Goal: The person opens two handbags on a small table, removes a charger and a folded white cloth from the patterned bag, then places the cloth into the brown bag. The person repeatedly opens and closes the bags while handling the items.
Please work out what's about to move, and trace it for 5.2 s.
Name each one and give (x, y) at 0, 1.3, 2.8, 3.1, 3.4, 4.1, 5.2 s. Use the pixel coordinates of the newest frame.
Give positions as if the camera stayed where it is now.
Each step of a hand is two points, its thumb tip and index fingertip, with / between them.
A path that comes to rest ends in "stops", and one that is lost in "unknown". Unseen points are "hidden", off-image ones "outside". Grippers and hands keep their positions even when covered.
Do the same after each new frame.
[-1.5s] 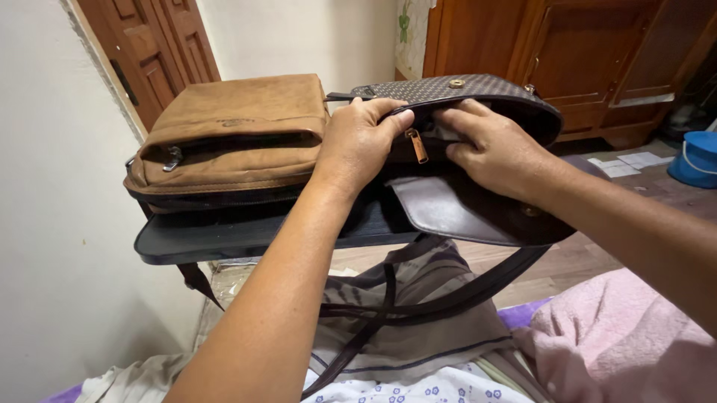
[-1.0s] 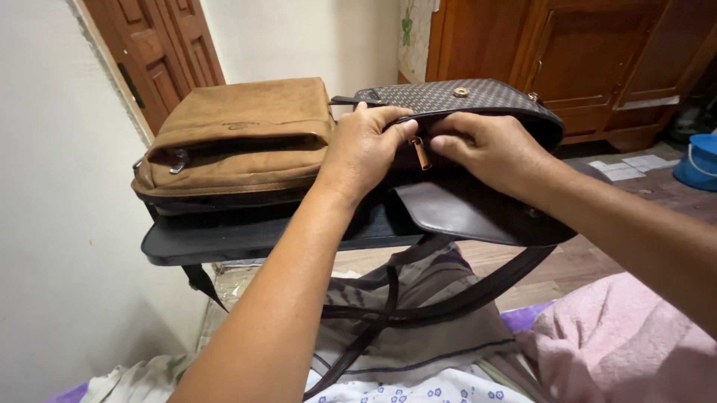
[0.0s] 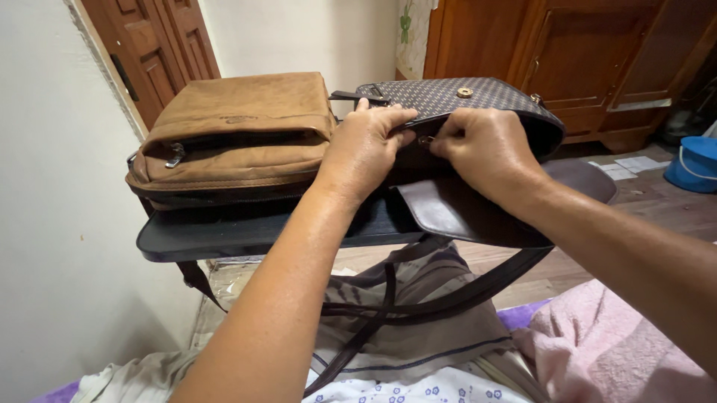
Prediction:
left hand: (411, 137)/(416, 111) (411, 139)/(413, 119) (402, 146)/(412, 126) (450, 156)/(446, 146) (439, 234)/(432, 170) (403, 118)/(388, 95) (421, 104)/(400, 101)
right hand: (435, 144)/(439, 139) (454, 146)/(466, 140) (549, 152)/(561, 150) (505, 156)/(502, 129) (510, 160)/(483, 134) (494, 117)/(497, 97) (463, 112)/(469, 87)

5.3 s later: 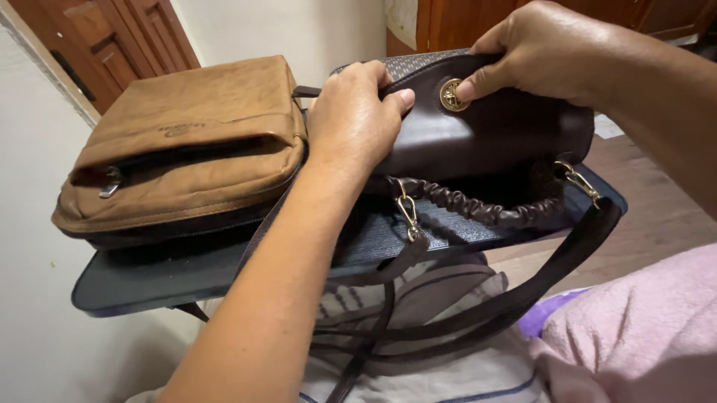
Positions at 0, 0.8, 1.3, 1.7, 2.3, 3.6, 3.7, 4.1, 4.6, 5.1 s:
tan brown shoulder bag: (190, 150) (190, 150) (190, 150) (190, 150) (163, 162) (160, 168) (159, 167) (157, 168) (166, 168) (150, 174)
left hand: (410, 97)/(386, 92) (412, 92)/(390, 88) (385, 107)/(373, 76) (135, 140)/(148, 130) (99, 203)/(107, 158) (90, 194)/(94, 142) (78, 193)/(92, 138) (98, 192)/(96, 140) (98, 204)/(104, 153) (83, 209)/(94, 165)
right hand: (462, 101)/(469, 67) (459, 99)/(473, 67) (423, 113)/(405, 61) (284, 183)/(262, 141) (138, 192)/(174, 135) (160, 179)/(204, 168) (162, 171)/(207, 173) (132, 160)/(191, 161) (123, 155)/(174, 148) (74, 173)/(122, 177)

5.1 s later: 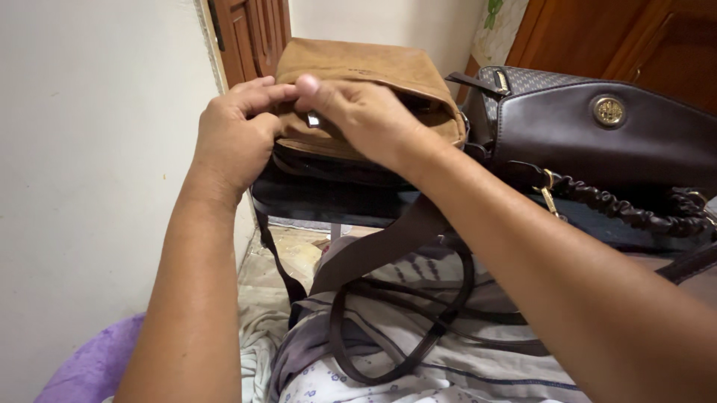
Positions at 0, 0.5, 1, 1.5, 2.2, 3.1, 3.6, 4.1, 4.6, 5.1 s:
tan brown shoulder bag: (361, 103) (358, 105) (350, 105) (346, 106) (355, 103) (351, 105) (356, 103) (348, 106) (353, 106) (357, 105)
left hand: (279, 122)/(296, 88) (274, 120)/(294, 95) (290, 121)/(294, 95) (272, 131)/(292, 96) (271, 134)/(290, 96) (285, 151)/(286, 121) (262, 92)/(258, 76) (253, 128)/(255, 120) (251, 136)/(246, 126) (246, 142)/(245, 133)
right hand: (309, 85)/(304, 106) (305, 117)/(312, 121) (323, 103)/(311, 104) (371, 104)/(354, 101) (440, 107)/(429, 104) (400, 152)/(405, 140) (400, 90)/(415, 89) (389, 118)/(403, 116) (358, 172)/(351, 139) (355, 162)/(352, 137)

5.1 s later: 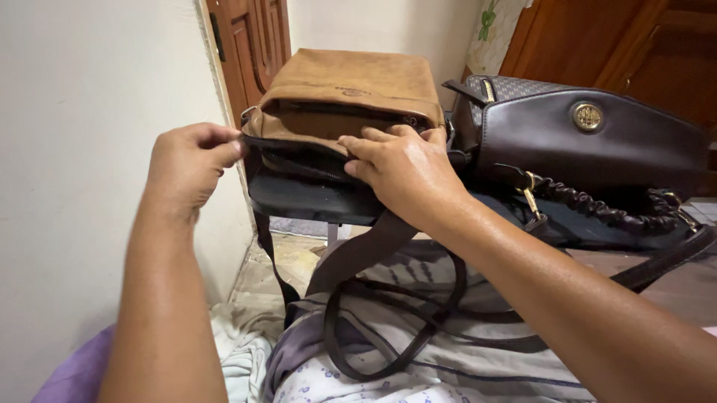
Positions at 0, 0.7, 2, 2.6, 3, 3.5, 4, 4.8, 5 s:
left hand: (241, 149)/(241, 140) (239, 144)/(243, 143) (228, 145)/(229, 149) (216, 133)/(227, 142) (251, 126)/(257, 138) (263, 123)/(257, 136) (265, 120)/(263, 133) (252, 107)/(261, 126) (261, 105)/(268, 120)
right hand: (347, 166)/(344, 142) (311, 179)/(283, 140) (242, 173)/(259, 158) (234, 159)/(249, 148) (251, 150)/(260, 145) (257, 149)/(264, 148) (269, 147)/(276, 139) (262, 129)/(277, 128) (258, 120)/(281, 132)

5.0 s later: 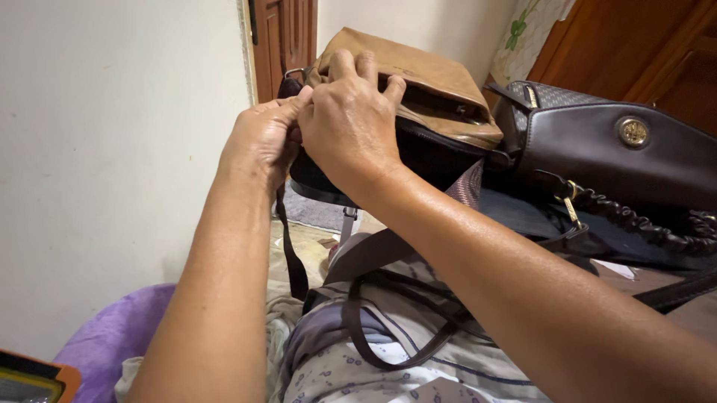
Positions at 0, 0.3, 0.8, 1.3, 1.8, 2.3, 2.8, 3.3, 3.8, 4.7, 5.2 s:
tan brown shoulder bag: (401, 101) (404, 97) (392, 101) (394, 101) (415, 99) (421, 86) (418, 83) (420, 86) (419, 84) (418, 58) (427, 11)
left hand: (309, 87)/(312, 104) (303, 89)/(312, 100) (301, 107)/(299, 100) (297, 117)/(297, 105) (384, 106)/(377, 94) (423, 106)/(424, 93) (426, 94)/(426, 77) (425, 95)/(428, 74) (366, 58)/(362, 100) (376, 123)/(376, 113) (446, 20)/(389, 7)
right hand: (308, 101)/(327, 117) (313, 104)/(323, 106) (345, 134)/(359, 144) (459, 161)/(472, 164) (496, 157)/(502, 159) (506, 125)/(517, 130) (507, 116)/(517, 116) (460, 132)/(493, 85) (479, 97)/(501, 95) (516, 43)/(520, 43) (485, 67)/outside

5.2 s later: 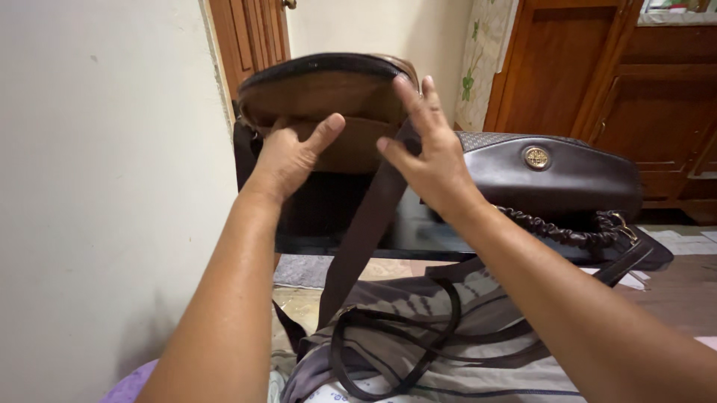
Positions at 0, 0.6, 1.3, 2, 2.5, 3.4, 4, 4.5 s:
tan brown shoulder bag: (330, 114) (336, 98) (334, 103) (333, 103) (338, 98) (342, 108) (354, 133) (343, 155)
left hand: (339, 121)/(314, 109) (314, 70)/(321, 105) (330, 102)/(319, 96) (298, 105)/(277, 77) (277, 96)/(248, 85) (203, 102)/(259, 114) (255, 119)/(279, 123) (252, 150)/(272, 151)
right hand: (378, 145)/(399, 76) (396, 125)/(400, 61) (386, 131)/(399, 71) (383, 141)/(428, 83) (377, 138)/(420, 79) (411, 137)/(424, 111) (420, 143)/(422, 133) (431, 148)/(412, 141)

